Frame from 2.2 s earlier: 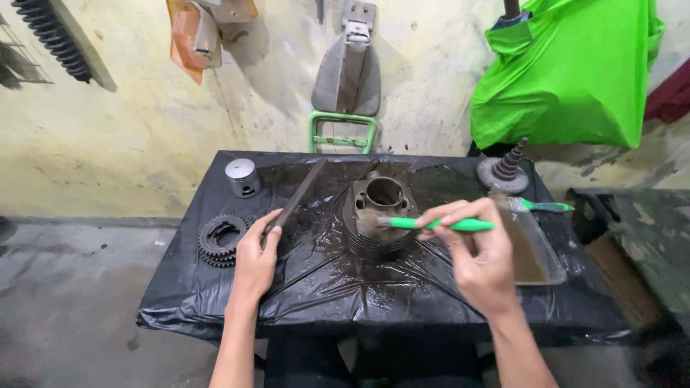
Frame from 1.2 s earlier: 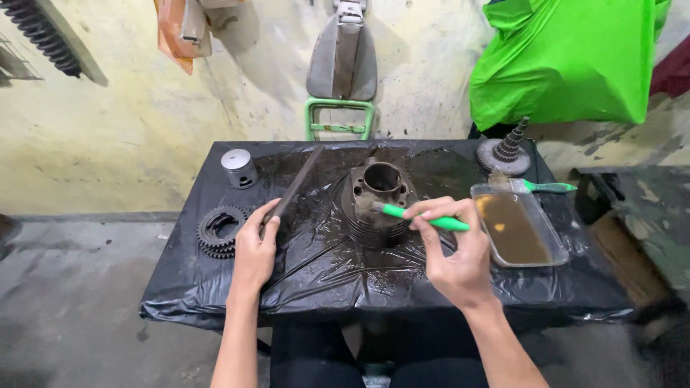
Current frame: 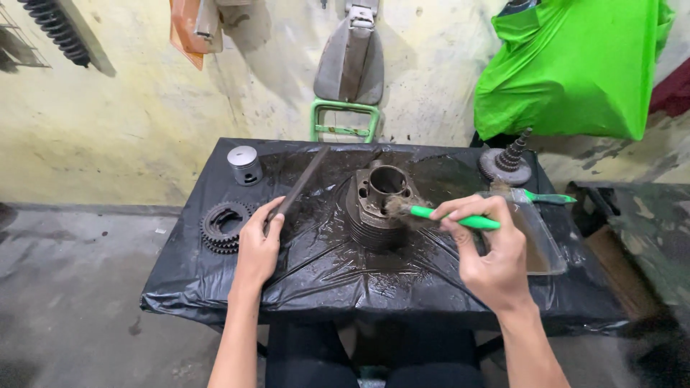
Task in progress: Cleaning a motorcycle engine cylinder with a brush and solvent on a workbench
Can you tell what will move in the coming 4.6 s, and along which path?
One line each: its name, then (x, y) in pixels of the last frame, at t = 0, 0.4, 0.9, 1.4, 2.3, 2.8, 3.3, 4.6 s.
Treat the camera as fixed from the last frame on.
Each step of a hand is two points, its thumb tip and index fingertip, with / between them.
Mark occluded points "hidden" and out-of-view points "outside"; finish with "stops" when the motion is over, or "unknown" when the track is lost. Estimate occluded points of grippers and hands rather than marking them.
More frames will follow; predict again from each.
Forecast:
green-handled paintbrush: (442, 216) (402, 204) (370, 192) (435, 225) (424, 222) (456, 221) (429, 233) (464, 191)
right hand: (445, 217)/(453, 220) (405, 199)/(412, 205) (372, 195)/(376, 197) (441, 228)/(448, 233) (432, 226)/(442, 226) (468, 219)/(481, 220) (433, 244)/(446, 243) (472, 198)/(482, 201)

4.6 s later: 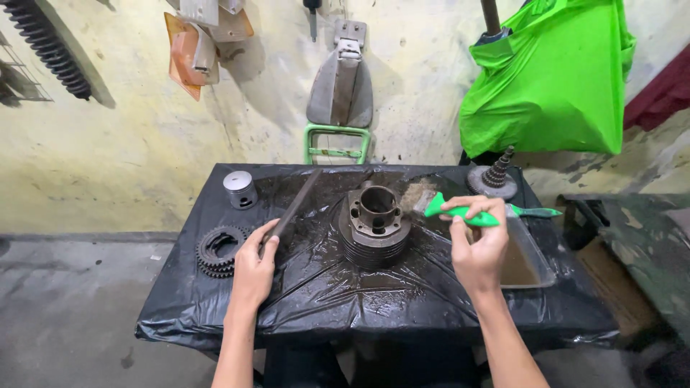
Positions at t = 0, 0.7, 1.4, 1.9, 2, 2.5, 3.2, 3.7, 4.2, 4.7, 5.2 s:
green-handled paintbrush: (451, 208) (459, 216) (454, 215) (454, 262) (448, 271) (342, 258) (320, 213) (358, 173) (403, 155) (403, 161) (430, 169)
right hand: (458, 215)/(468, 218) (473, 216)/(483, 215) (470, 214)/(466, 215) (469, 266)/(464, 267) (462, 278)/(457, 278) (334, 276)/(327, 269) (310, 221)/(300, 220) (360, 141)/(363, 139) (418, 127)/(424, 127) (416, 136)/(422, 136) (451, 147)/(457, 150)

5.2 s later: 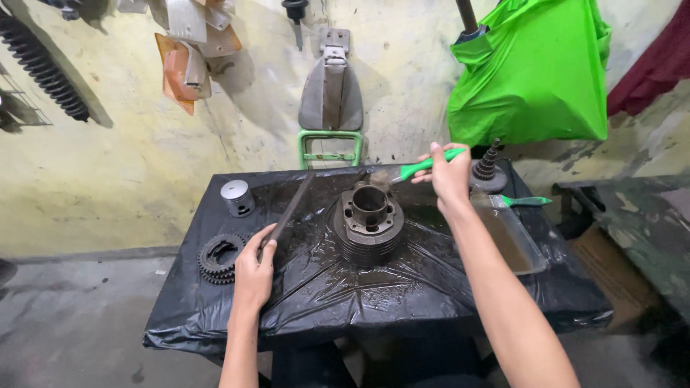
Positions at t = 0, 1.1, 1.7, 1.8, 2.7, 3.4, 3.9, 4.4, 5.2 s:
green-handled paintbrush: (418, 166) (448, 234) (430, 235) (422, 248) (387, 276) (418, 264) (380, 255) (437, 236) (421, 194)
right hand: (437, 144)/(444, 147) (478, 223)/(490, 228) (454, 234)/(464, 238) (436, 254)/(446, 252) (388, 293)/(398, 297) (437, 269)/(444, 266) (401, 267)/(396, 270) (466, 265)/(452, 261) (432, 196)/(433, 196)

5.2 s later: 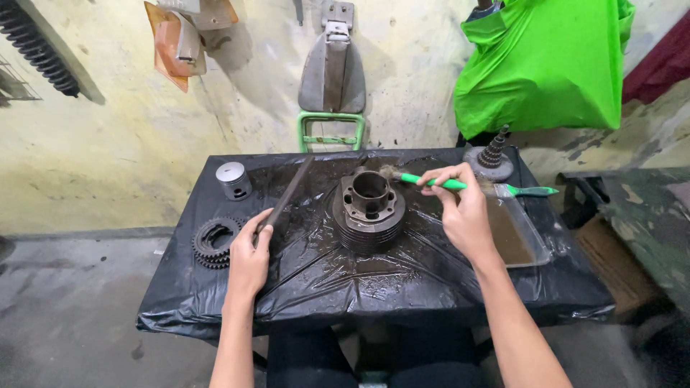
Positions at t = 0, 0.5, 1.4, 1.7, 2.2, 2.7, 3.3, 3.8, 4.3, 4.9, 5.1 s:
green-handled paintbrush: (424, 180) (448, 216) (347, 160) (328, 188) (317, 200) (311, 193) (328, 231) (381, 261) (391, 251) (363, 224) (404, 238)
right hand: (435, 182)/(437, 182) (466, 216)/(469, 218) (348, 145)/(340, 140) (322, 183)/(315, 182) (312, 196)/(298, 180) (291, 210)/(284, 199) (327, 252)/(311, 253) (405, 292)/(374, 293) (417, 284)/(396, 279) (372, 238)/(373, 238) (413, 249)/(420, 251)

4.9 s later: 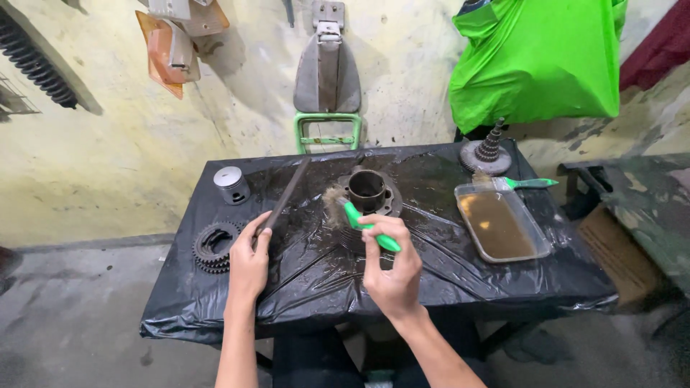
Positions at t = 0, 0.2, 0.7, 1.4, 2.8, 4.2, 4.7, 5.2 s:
green-handled paintbrush: (360, 221) (401, 233) (351, 234) (387, 233) (446, 195) (372, 236) (398, 247) (337, 241)
right hand: (369, 235)/(371, 235) (411, 244)/(417, 246) (353, 243)/(364, 246) (398, 246)/(406, 252) (467, 192)/(477, 196) (378, 252)/(385, 254) (422, 264)/(411, 278) (359, 258)/(336, 269)

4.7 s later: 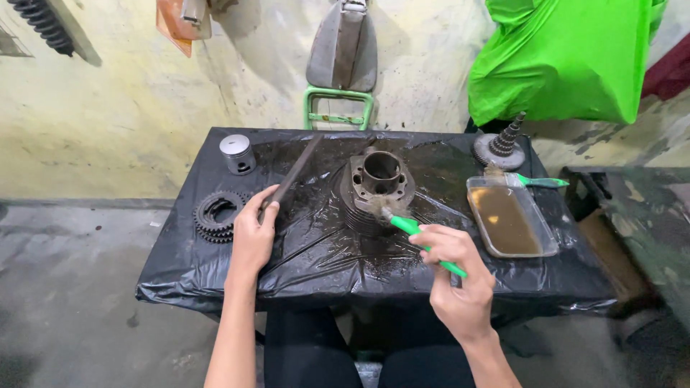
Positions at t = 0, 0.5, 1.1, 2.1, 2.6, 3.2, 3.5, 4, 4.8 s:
green-handled paintbrush: (416, 233) (352, 220) (333, 222) (321, 178) (361, 224) (434, 253) (443, 247) (413, 245) (464, 228)
right hand: (438, 252)/(428, 265) (373, 239)/(350, 248) (326, 245)/(311, 248) (296, 188)/(295, 193) (362, 243)/(357, 246) (449, 263)/(447, 267) (456, 261)/(453, 264) (427, 254)/(429, 257) (485, 228)/(492, 231)

